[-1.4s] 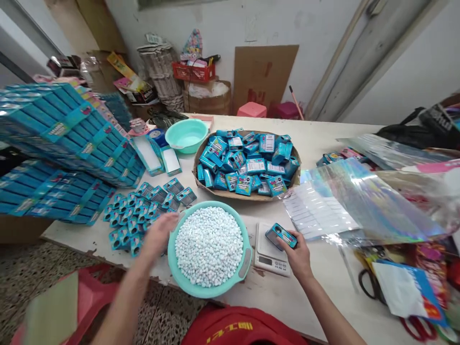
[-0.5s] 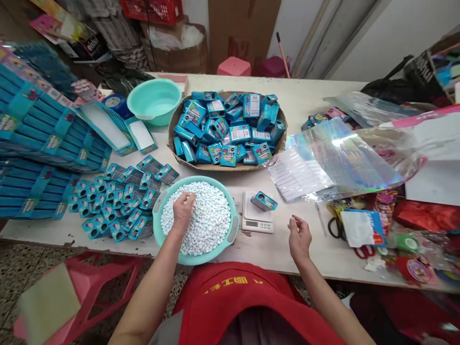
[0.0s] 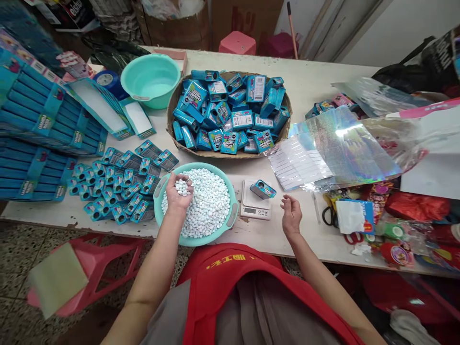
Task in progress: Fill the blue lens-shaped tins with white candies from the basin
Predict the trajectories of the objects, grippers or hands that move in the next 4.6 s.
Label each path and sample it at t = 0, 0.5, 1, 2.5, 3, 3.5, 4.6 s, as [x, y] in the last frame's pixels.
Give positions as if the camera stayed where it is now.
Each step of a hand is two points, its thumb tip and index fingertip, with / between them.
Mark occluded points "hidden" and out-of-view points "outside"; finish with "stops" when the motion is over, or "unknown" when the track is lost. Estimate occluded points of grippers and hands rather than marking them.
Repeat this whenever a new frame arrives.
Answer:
left hand: [178, 170]/[181, 179] [203, 186]/[202, 186] [197, 186]/[197, 188] [256, 168]/[254, 166] unknown
right hand: [287, 200]/[284, 197] [260, 194]/[268, 188] [265, 199]/[276, 189] [313, 201]/[308, 201] unknown

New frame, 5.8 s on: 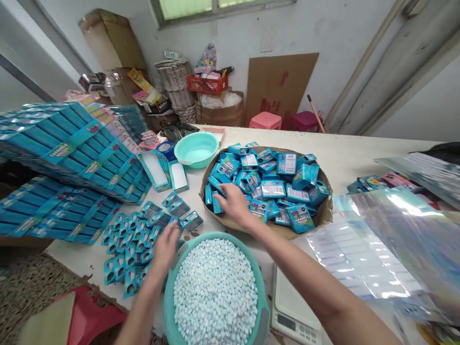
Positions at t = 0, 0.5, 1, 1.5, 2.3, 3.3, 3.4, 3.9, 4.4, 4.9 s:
blue candy tin: [173, 229] [170, 248] stops
blue candy tin: hidden [241, 182] [269, 282] [233, 303] [226, 282] [224, 287] [226, 286] [223, 288] [233, 289] [255, 296]
left hand: [183, 225]/[180, 220] [215, 275]/[211, 253] [223, 262]/[222, 261] [205, 272]/[206, 274] [202, 250]/[203, 262] [199, 251]/[203, 257] [199, 252]/[204, 258] [198, 250]/[203, 256] [180, 254]/[190, 252] [229, 266]/[225, 265]
right hand: [224, 194]/[226, 185] [246, 187]/[252, 174] [265, 295]/[268, 273] [230, 314]/[232, 297] [221, 292]/[227, 277] [219, 297]/[225, 282] [220, 296]/[225, 280] [218, 296]/[221, 279] [229, 306]/[236, 282] [249, 304]/[258, 286]

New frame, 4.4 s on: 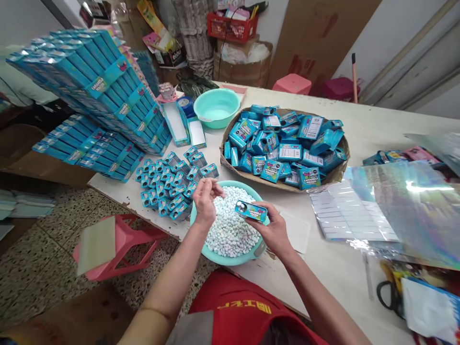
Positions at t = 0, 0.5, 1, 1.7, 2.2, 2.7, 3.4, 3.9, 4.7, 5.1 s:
blue candy tin: [251, 212] [266, 220] [243, 221] [242, 212] [244, 213] [243, 210] [255, 212] [300, 229] [302, 233] [302, 233]
blue candy tin: [271, 172] [271, 172] [271, 172] [271, 172] [271, 172] [271, 172] [271, 172] [274, 170] [268, 236] [274, 243]
left hand: [213, 182]/[218, 185] [242, 208]/[238, 208] [227, 193]/[226, 197] [226, 180]/[229, 190] [230, 178]/[231, 187] [230, 177]/[234, 191] [226, 181]/[228, 194] [283, 176]/[273, 162] [256, 231]/[268, 235] [223, 207]/[220, 203]
right hand: [247, 220]/[253, 209] [262, 223]/[269, 215] [242, 224]/[243, 216] [240, 217]/[243, 208] [242, 216]/[244, 207] [241, 215]/[243, 207] [254, 218]/[259, 207] [300, 229]/[304, 226] [272, 233]/[270, 215] [278, 236]/[281, 228]

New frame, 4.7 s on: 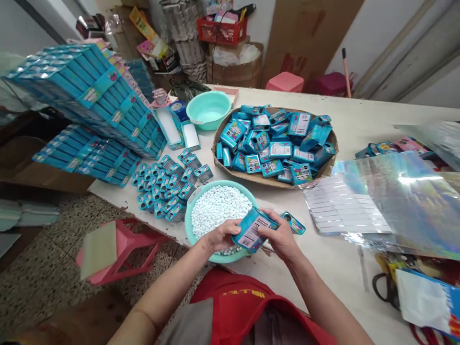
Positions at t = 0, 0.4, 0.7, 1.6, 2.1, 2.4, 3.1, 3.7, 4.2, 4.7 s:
blue candy tin: [255, 230] [262, 237] [255, 230] [231, 213] [231, 210] [231, 209] [229, 209] [256, 210] [241, 212] [229, 215]
left hand: [241, 226]/[254, 229] [215, 205]/[213, 201] [226, 200]/[221, 203] [211, 185]/[216, 195] [211, 180]/[215, 191] [214, 179]/[217, 189] [211, 180]/[217, 185] [234, 201]/[230, 201] [219, 192]/[217, 199] [212, 182]/[214, 192]
right hand: [257, 226]/[257, 210] [265, 230]/[269, 222] [251, 221]/[258, 215] [224, 214]/[228, 207] [222, 212]/[227, 204] [222, 211]/[227, 203] [218, 210]/[224, 202] [247, 211]/[255, 202] [234, 215]/[239, 207] [225, 214]/[228, 207]

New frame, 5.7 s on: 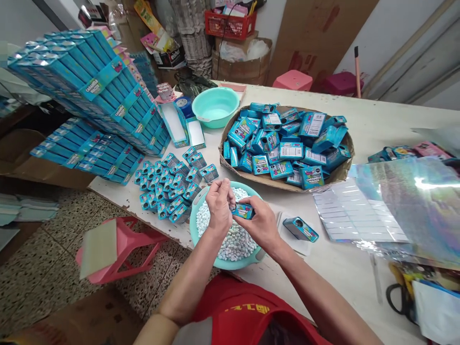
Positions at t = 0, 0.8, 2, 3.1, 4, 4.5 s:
blue candy tin: [300, 229] [300, 229] [300, 229] [300, 229] [203, 161] [208, 167]
blue candy tin: [242, 211] [346, 289] [353, 288] [344, 281] [304, 235] [305, 234]
left hand: [231, 179]/[229, 187] [233, 209]/[232, 207] [286, 205]/[279, 207] [253, 209]/[252, 208] [208, 159]/[203, 156] [240, 203]/[239, 198]
right hand: [236, 212]/[238, 204] [344, 286]/[353, 282] [355, 287]/[363, 286] [347, 280]/[353, 278] [320, 239]/[329, 233] [346, 255]/[345, 252]

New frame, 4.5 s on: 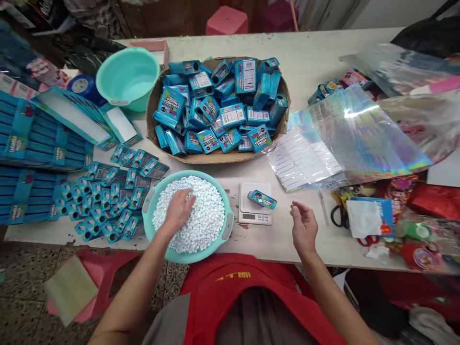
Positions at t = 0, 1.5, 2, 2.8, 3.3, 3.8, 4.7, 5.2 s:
blue candy tin: [262, 199] [222, 206] [259, 197] stops
blue candy tin: [229, 140] [229, 140] [229, 140] [223, 163] [221, 227] [233, 255] [192, 225] [195, 219]
left hand: [192, 195]/[191, 190] [208, 184]/[205, 204] [206, 159]/[207, 162] [209, 165]/[204, 152] [210, 244]/[200, 231] [191, 204]/[186, 196] [151, 209]/[158, 211] [151, 196]/[160, 204]
right hand: [294, 207]/[294, 203] [217, 214]/[218, 204] [260, 201]/[265, 194] [265, 209]/[272, 194] [228, 253]/[234, 226] [230, 266]/[235, 248] [183, 233]/[183, 221] [183, 229]/[185, 215]

